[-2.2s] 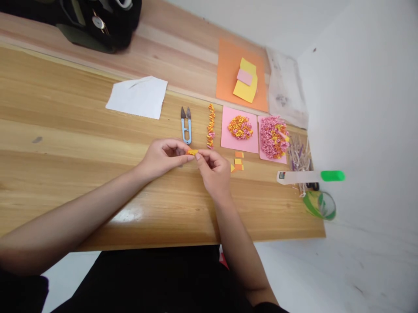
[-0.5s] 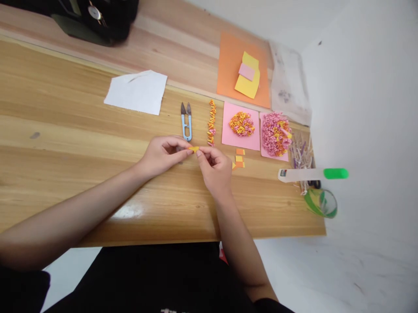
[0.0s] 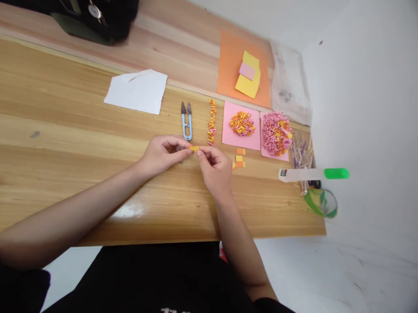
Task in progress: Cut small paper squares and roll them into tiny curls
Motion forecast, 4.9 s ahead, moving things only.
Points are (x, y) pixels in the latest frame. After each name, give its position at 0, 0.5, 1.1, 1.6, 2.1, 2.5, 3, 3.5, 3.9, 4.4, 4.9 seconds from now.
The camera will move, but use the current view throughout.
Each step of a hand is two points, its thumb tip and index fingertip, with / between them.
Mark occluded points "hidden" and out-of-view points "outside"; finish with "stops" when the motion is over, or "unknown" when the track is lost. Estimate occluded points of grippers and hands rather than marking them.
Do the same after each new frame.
left hand: (196, 152)/(191, 153) (197, 152)/(190, 154) (199, 155)/(189, 155) (199, 161)/(189, 156) (196, 153)/(192, 153) stops

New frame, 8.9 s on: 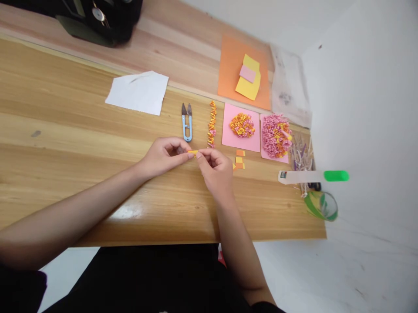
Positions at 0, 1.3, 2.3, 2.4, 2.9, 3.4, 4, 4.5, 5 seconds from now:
small yellow-orange paper square: (193, 152) (192, 153) (191, 153) (192, 152) (192, 153) (199, 163) (210, 188) stops
left hand: (197, 156)/(189, 157) (197, 156)/(190, 157) (197, 156)/(189, 157) (197, 156)/(189, 157) (197, 157)/(188, 157) (191, 159)/(193, 163) (208, 185)/(207, 188) (208, 187)/(206, 189) (207, 188)/(206, 191)
right hand: (197, 153)/(194, 155) (197, 154)/(194, 156) (196, 154)/(193, 156) (196, 154)/(193, 156) (197, 153)/(195, 156) (203, 164)/(203, 169) (214, 191)/(211, 192) stops

